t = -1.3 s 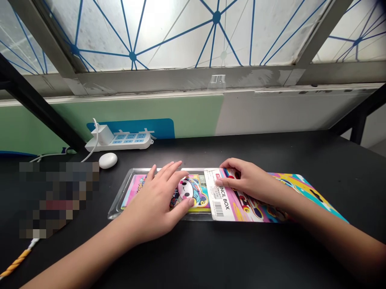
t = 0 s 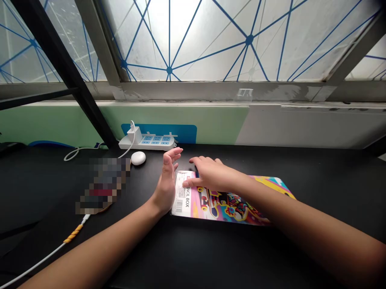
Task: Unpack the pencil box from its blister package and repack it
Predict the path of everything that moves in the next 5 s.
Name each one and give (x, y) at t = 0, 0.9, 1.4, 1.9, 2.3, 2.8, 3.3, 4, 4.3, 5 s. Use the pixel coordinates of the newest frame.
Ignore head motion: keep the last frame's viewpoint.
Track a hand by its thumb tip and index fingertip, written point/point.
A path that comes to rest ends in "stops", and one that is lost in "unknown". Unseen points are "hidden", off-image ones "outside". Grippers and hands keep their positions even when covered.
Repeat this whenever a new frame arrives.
colorful printed backing card: (230, 199) (232, 199) (232, 191) (221, 183) (212, 195) (219, 202) (220, 165) (218, 179) (219, 181) (241, 183)
clear plastic blister tray: hidden hidden hidden (219, 168) (214, 177) (218, 181) (225, 189) (219, 195) hidden hidden
green cartoon pencil box: hidden hidden hidden (219, 169) (214, 178) (218, 181) (225, 187) (219, 194) hidden hidden
left hand: (163, 153)/(183, 151) (184, 165)/(172, 151) (169, 152)/(180, 157) (165, 150)/(187, 162) (188, 162)/(196, 168) (196, 196)/(200, 169) (196, 194)/(214, 172) (200, 197)/(200, 186) (208, 198)/(203, 183) (188, 172)/(191, 159)
right hand: (183, 184)/(189, 162) (240, 178)/(241, 183) (244, 177)/(254, 174) (251, 183)/(260, 180) (246, 194)/(241, 199) (239, 197)/(236, 175) (250, 193)/(242, 164) (247, 193)/(234, 183) (233, 206)/(221, 183) (231, 203)/(222, 178)

